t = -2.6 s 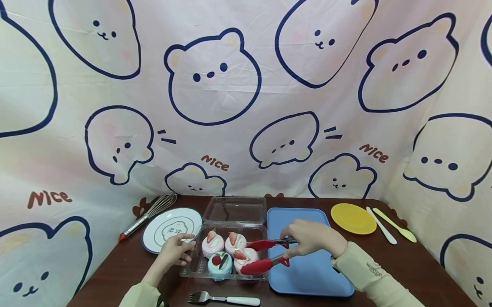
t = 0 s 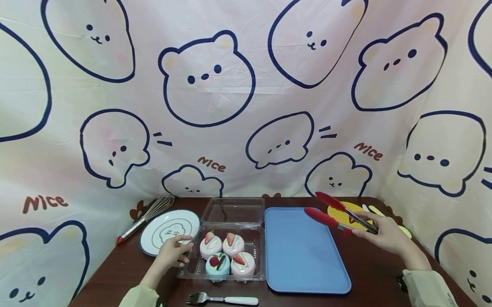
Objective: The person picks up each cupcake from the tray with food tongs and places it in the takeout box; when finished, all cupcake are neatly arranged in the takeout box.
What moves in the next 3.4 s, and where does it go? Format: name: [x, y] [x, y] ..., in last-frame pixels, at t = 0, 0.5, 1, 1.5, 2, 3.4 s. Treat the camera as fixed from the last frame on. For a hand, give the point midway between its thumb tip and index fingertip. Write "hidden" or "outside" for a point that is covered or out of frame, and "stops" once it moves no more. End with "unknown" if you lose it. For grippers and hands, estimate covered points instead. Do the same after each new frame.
red-tipped food tongs: [344, 218] [356, 220] [360, 229] [359, 233] [362, 234] [369, 238]
right hand: [349, 222] [360, 225] [366, 234] [363, 236] [367, 237] [372, 245]

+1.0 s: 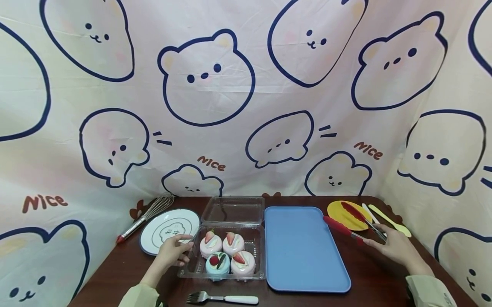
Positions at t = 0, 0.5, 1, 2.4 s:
red-tipped food tongs: [360, 229] [359, 232] [362, 233] [368, 237]
right hand: [366, 233] [363, 235] [367, 236] [372, 244]

